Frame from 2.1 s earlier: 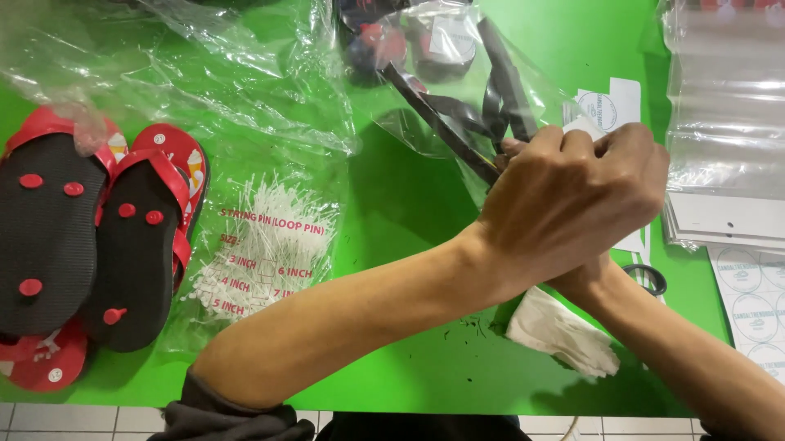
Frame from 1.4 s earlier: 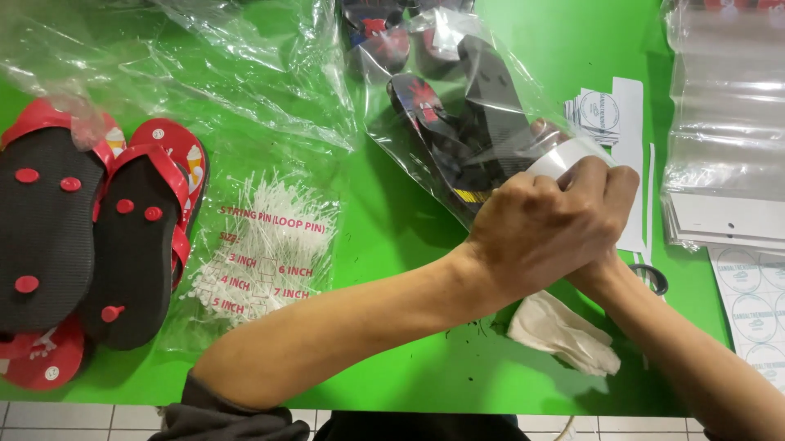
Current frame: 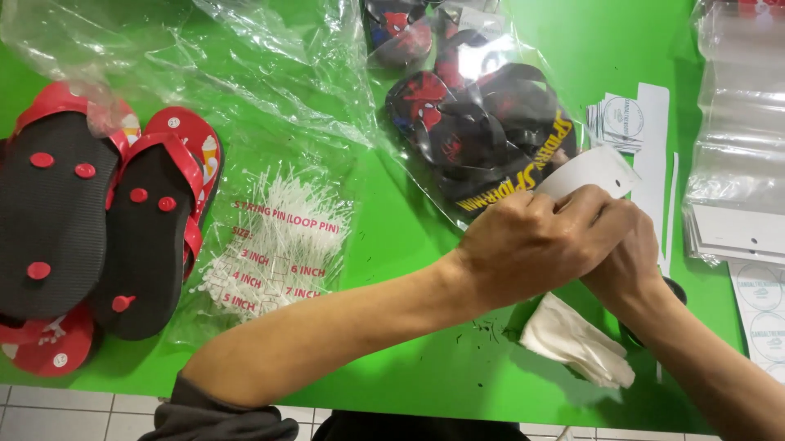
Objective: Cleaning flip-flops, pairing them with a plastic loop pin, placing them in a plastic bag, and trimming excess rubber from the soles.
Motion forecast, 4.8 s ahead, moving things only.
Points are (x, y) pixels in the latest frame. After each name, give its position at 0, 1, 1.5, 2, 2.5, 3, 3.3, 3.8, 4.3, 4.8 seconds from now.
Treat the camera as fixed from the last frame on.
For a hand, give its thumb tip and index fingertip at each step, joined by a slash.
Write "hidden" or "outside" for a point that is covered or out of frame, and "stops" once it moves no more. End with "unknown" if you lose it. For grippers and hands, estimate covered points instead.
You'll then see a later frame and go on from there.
clear plastic bag with white header: (491, 137) (482, 128) (480, 126) stops
linked pair of Spider-Man flip-flops: (481, 137) (472, 130) (468, 120) (462, 107) stops
left hand: (605, 200)/(598, 219) (592, 217)/(583, 226) (588, 223)/(581, 229) (586, 225)/(590, 229) (585, 223)/(587, 232) (583, 222)/(583, 239) (580, 222)/(578, 239) (585, 224)/(582, 232) (592, 222)/(584, 236) (589, 219)/(583, 237)
right hand: (576, 225)/(575, 217) (546, 209)/(545, 198) (520, 194)/(511, 173) (504, 183)/(481, 150) (520, 185)/(478, 161) (507, 168)/(489, 139) (498, 177)/(486, 156) (484, 203)/(461, 181) (481, 199)/(471, 168) (462, 153)/(477, 146)

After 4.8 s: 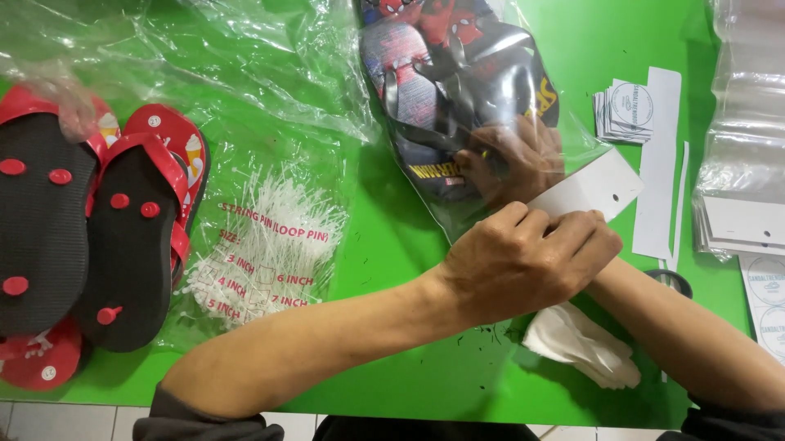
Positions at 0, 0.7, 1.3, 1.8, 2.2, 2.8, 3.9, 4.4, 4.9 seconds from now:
square white label with round logo: (632, 104) (632, 104) (632, 104) (632, 104) (632, 104) (650, 108) (564, 284) (516, 160) (454, 105)
left hand: (599, 222)/(592, 240) (592, 218)/(593, 226) (587, 221)/(592, 220) (582, 220)/(586, 222) (574, 218)/(578, 212) (562, 224)/(564, 206) (574, 187)/(551, 217) (583, 196)/(567, 204) (602, 217)/(588, 234)
right hand: (461, 147)/(477, 140) (502, 148)/(505, 123) (502, 163)/(504, 114) (497, 192)/(464, 170) (546, 255)/(553, 252) (626, 121)/(638, 58) (581, 301)/(563, 246) (577, 224)/(575, 233) (496, 150)/(475, 88)

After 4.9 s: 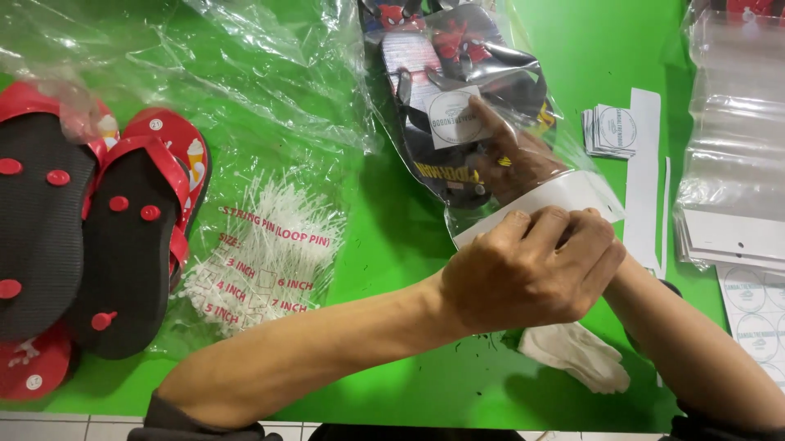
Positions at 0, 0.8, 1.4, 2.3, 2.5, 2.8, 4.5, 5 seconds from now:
clear plastic bag with white header: (476, 129) (472, 126) (480, 126) (475, 128) (484, 130) (483, 134) hidden (643, 114)
linked pair of Spider-Man flip-flops: (464, 104) (464, 104) (464, 104) (464, 104) (464, 104) (464, 104) hidden (587, 121)
square white label with round logo: (457, 118) (439, 98) (419, 74) (409, 62) (413, 68) (413, 68) hidden (627, 233)
left hand: (602, 225)/(587, 242) (591, 227)/(581, 247) (580, 223)/(571, 249) (575, 229)/(568, 250) (581, 221)/(569, 240) (603, 251)/(553, 225) unknown
right hand: (494, 162)/(477, 102) (472, 139)/(466, 116) (443, 152)/(432, 101) (416, 144)/(423, 86) (449, 181)/(455, 122) (564, 264)/(567, 261) unknown

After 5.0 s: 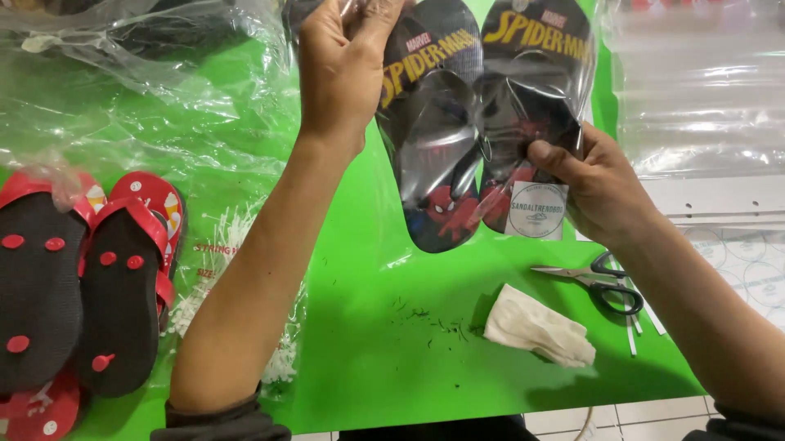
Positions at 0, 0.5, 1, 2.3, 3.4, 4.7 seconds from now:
clear plastic bag with white header: (485, 110) (516, 85) (501, 19) (485, 33) (485, 21) (485, 21)
linked pair of Spider-Man flip-flops: (485, 120) (516, 91) (501, 18) (485, 33) stops
square white label with round logo: (536, 209) (564, 170) (548, 52) hidden (529, 69) (529, 69)
left hand: outside/(400, 13) (441, 45)/(424, 36) (405, 89)/(395, 42) (430, 214)/(433, 174) (274, 189)/(268, 186) (146, 16)/outside
right hand: (538, 153)/(531, 133) (563, 109)/(565, 96) outside/(538, 2) (478, 106)/(467, 55) (459, 243)/(441, 215) (460, 241)/(444, 212)

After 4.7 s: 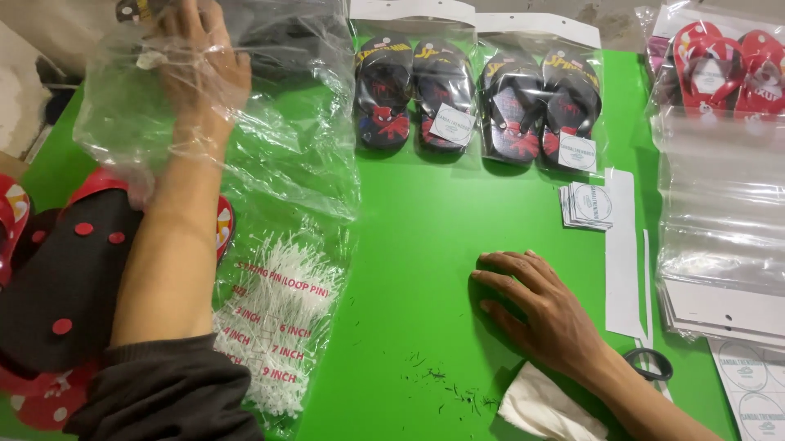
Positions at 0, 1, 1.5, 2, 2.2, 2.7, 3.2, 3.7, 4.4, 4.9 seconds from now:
black Spider-Man flip-flop: hidden (254, 76) (372, 343) (514, 261) (501, 266) (468, 264) (608, 219) (608, 207) (554, 254) (521, 270)
black Spider-Man flip-flop: hidden hidden (304, 362) (479, 170) (457, 182) (399, 195) (427, 228) (451, 226) (459, 212) (459, 212)
left hand: (243, 55)/outside (224, 100)/(251, 45) (297, 352)/(320, 291) (512, 251)/(464, 215) (491, 248)/(448, 212) (367, 194)/(397, 198) (389, 204)/(414, 210) (413, 229)/(412, 204) (466, 294)/(468, 249) (471, 300)/(469, 288)
right hand: (487, 308)/(476, 276) (489, 308)/(478, 278) (498, 325)/(489, 280) (506, 357)/(545, 249) (481, 363)/(527, 252) (490, 350)/(507, 271) (655, 266)/(638, 223) (680, 225)/(654, 213) (620, 256)/(600, 245) (578, 275)/(565, 267)

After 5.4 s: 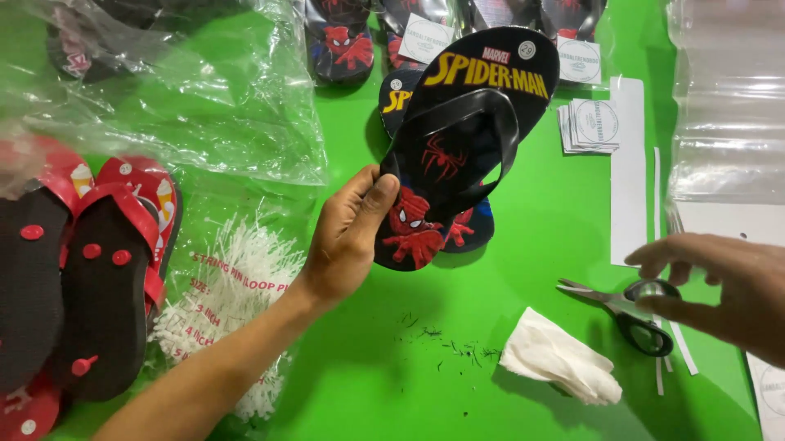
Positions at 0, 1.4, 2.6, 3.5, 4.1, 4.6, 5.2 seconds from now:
black Spider-Man flip-flop: (460, 147) (406, 144) (442, 207) (385, 187) stops
black-handled scissors: (626, 306) (527, 255) (576, 264) (538, 258) stops
left hand: (392, 181)/(401, 206) (439, 229)/(433, 214) (427, 232)/(393, 148) (369, 182)/(325, 135) (375, 183)/(331, 137) stops
right hand: (653, 308)/(634, 265) (522, 295)/(526, 239) (554, 276)/(575, 250) (542, 284)/(550, 246) (543, 282)/(549, 253) (557, 291)/(548, 247) (557, 280)/(555, 252)

